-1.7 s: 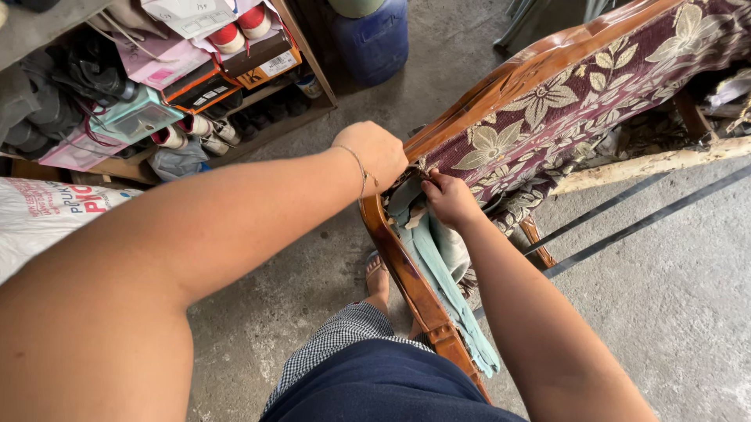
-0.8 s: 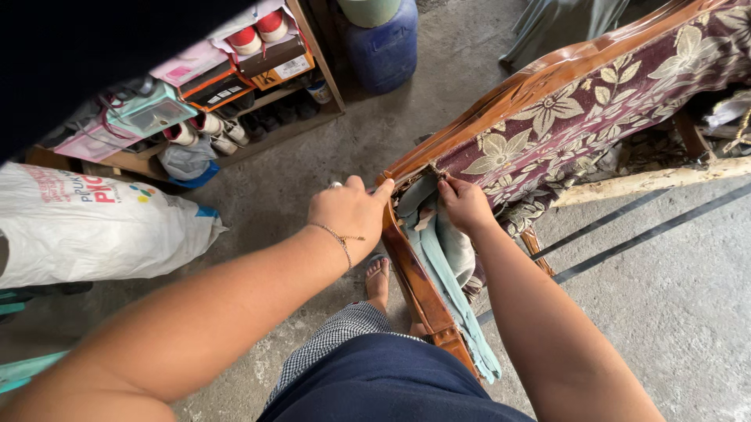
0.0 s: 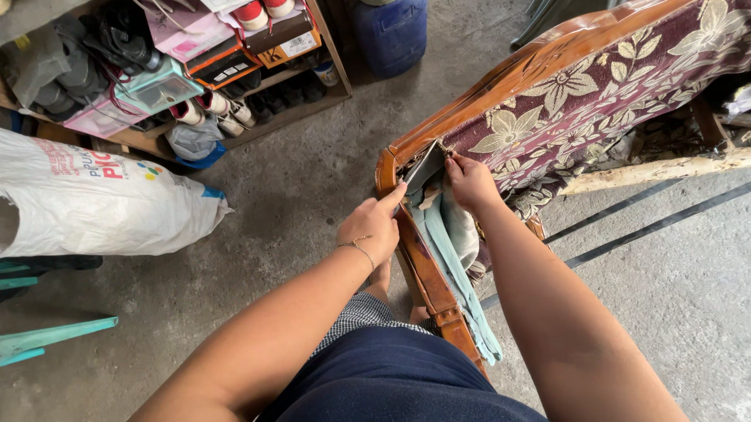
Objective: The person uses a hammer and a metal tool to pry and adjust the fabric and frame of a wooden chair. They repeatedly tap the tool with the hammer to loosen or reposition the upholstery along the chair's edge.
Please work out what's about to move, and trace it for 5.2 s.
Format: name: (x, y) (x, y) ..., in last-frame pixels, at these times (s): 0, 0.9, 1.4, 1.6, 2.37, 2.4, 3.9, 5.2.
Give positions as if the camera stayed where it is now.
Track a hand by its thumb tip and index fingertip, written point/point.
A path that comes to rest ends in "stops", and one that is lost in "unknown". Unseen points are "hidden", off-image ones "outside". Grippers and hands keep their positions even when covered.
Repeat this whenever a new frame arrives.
gray-handled screwdriver: (410, 178) (415, 157) (424, 175) (425, 165) (403, 172) (402, 177) (407, 157) (386, 191)
left hand: (391, 224)/(403, 187) (392, 179)/(400, 168) (420, 216)/(419, 177) (419, 219)/(418, 172) (411, 172)/(429, 163) (418, 172)/(433, 165) (414, 159)/(417, 167) (403, 178)/(419, 168)
right hand: (448, 161)/(452, 156) (447, 166)/(453, 154) (424, 163)/(422, 180) (422, 161)/(414, 175) (434, 155)/(423, 192) (440, 156)/(427, 191) (434, 152)/(438, 164) (427, 149)/(427, 172)

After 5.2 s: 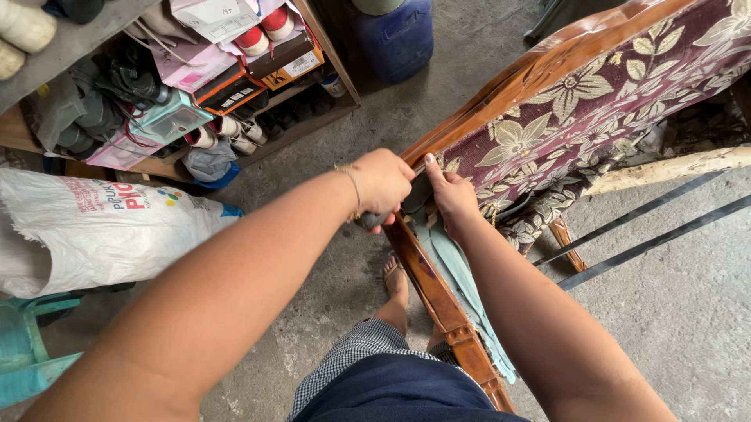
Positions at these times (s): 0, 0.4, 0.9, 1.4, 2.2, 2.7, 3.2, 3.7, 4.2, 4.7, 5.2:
gray-handled screwdriver: (387, 205) (390, 200) (373, 186) (408, 159) (415, 174) (399, 152) (404, 171) (419, 192) (389, 177) (395, 191) (405, 184)
left hand: (403, 192)/(420, 179) (400, 184)/(413, 177) (386, 175)/(400, 167) (389, 163)/(390, 175) (394, 199)/(396, 201) (396, 153)/(402, 156) (385, 194)/(390, 186) (414, 218)/(415, 196) (375, 185)/(389, 174) (385, 212)/(394, 192) (386, 212)/(398, 190)
right hand: (429, 157)/(432, 178) (433, 155)/(433, 182) (431, 162)/(435, 178) (446, 167)/(450, 180) (442, 169)/(448, 178) (443, 167)/(448, 179) (443, 173)/(449, 191) (443, 171)/(443, 183) (446, 170)/(447, 178) (449, 173)/(452, 185) (460, 172)/(452, 185)

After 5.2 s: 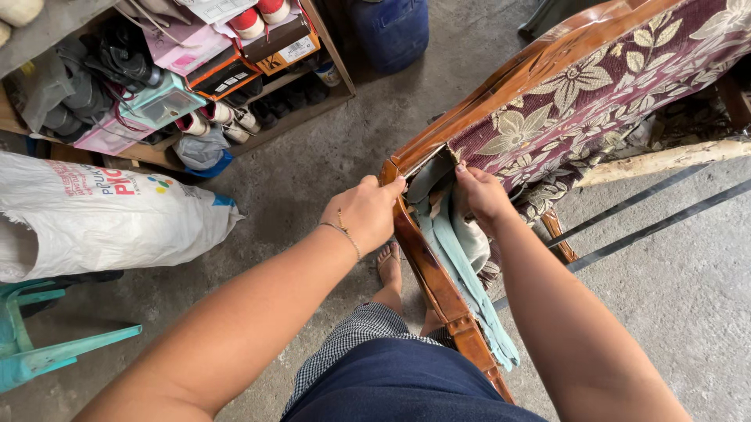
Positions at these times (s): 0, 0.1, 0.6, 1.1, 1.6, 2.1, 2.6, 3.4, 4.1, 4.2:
gray-handled screwdriver: (408, 175) (409, 178) (412, 166) (422, 141) (426, 125) (419, 151) (439, 161) (433, 176) (452, 190) (446, 182)
left hand: (389, 203)/(401, 181) (390, 204)/(399, 187) (394, 194)/(403, 180) (394, 149)/(382, 155) (415, 126)/(404, 119) (400, 169)/(393, 175) (424, 188)/(430, 155) (427, 203)/(412, 169) (463, 195)/(447, 155) (451, 200)/(445, 155)

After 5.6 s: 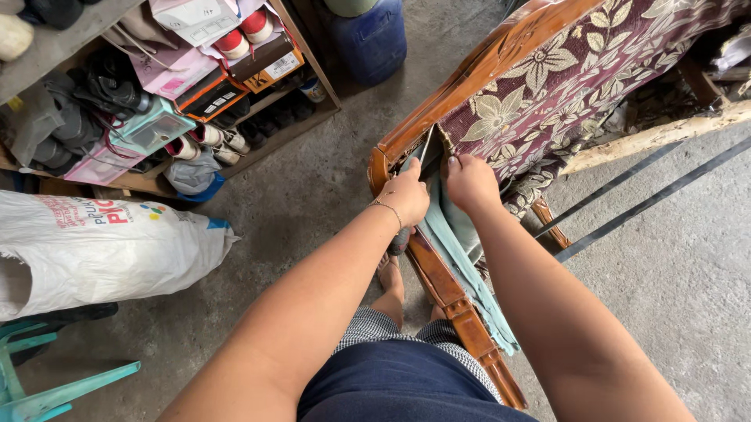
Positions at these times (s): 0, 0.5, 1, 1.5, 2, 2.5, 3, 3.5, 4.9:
gray-handled screwdriver: (417, 178) (403, 186) (397, 177) (406, 179) (406, 186) (406, 184) (409, 176) (434, 173) (441, 180)
left hand: (418, 195)/(411, 165) (404, 215)/(399, 185) (392, 191)/(396, 170) (405, 188)/(408, 170) (402, 200)/(406, 185) (403, 193)/(401, 179) (402, 202)/(406, 178) (441, 220)/(430, 177) (456, 220)/(439, 182)
right hand: (452, 158)/(458, 168) (442, 156)/(448, 138) (454, 146)/(457, 150) (450, 144)/(454, 148) (462, 155)/(462, 162) (456, 157)/(462, 158) (455, 154)/(461, 156) (435, 154)/(433, 175) (436, 161)/(435, 177)

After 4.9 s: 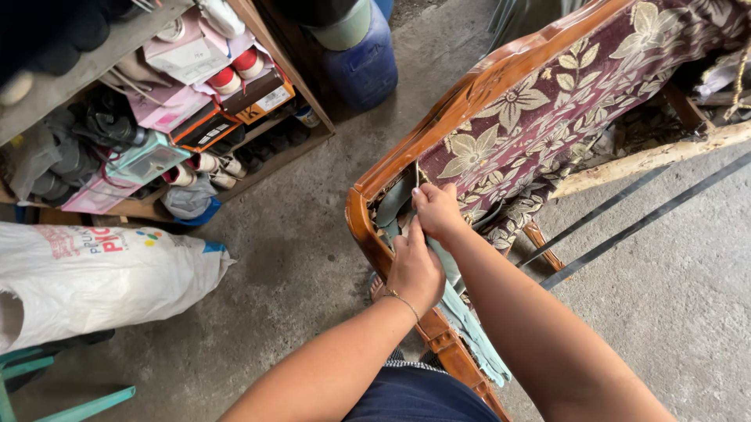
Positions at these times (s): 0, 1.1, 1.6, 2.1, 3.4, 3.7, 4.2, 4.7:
gray-handled screwdriver: (417, 211) (412, 208) (405, 218) (394, 205) (397, 215) (402, 215) (368, 207) (421, 219)
maroon floral upholstery fabric: (536, 123) (539, 125) (528, 126) (523, 127) (528, 139) (535, 134) stops
left hand: (431, 249)/(415, 213) (415, 240)/(407, 209) (407, 246)/(402, 217) (385, 238)/(389, 210) (393, 237)/(397, 214) (401, 240)/(404, 214) (379, 194)/(391, 182) (426, 215)/(429, 200)
right hand: (416, 190)/(416, 205) (415, 187)/(427, 191) (405, 193)/(413, 190) (402, 186)/(413, 187) (429, 186)/(459, 185) (435, 189)/(441, 193) (425, 185)/(429, 190) (430, 185)/(437, 190)

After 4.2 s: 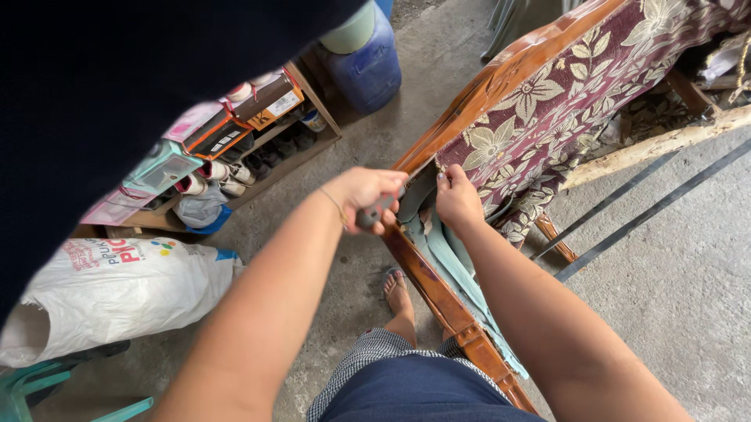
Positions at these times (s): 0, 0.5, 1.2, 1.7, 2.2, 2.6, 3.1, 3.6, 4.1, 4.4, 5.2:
gray-handled screwdriver: (387, 199) (440, 209) (438, 189) (388, 163) (407, 198) (431, 183) (427, 204) (406, 160) (442, 172) (434, 170) (413, 165)
left hand: (399, 186)/(408, 173) (446, 203)/(446, 189) (459, 229)/(435, 197) (403, 155)/(412, 154) (404, 212)/(411, 204) (440, 218)/(436, 203) (427, 202)/(435, 200) (424, 151)/(422, 168) (440, 224)/(434, 207) (417, 176)/(406, 190) (392, 178)/(384, 185)
right hand: (441, 175)/(444, 181) (444, 175)/(450, 180) (437, 170)/(427, 188) (425, 149)/(412, 172) (413, 177)/(408, 193) (427, 174)/(421, 191) (428, 167)/(421, 179) (428, 151)/(423, 179) (442, 180)/(459, 179) (445, 183)/(458, 173) (462, 186)/(476, 175)

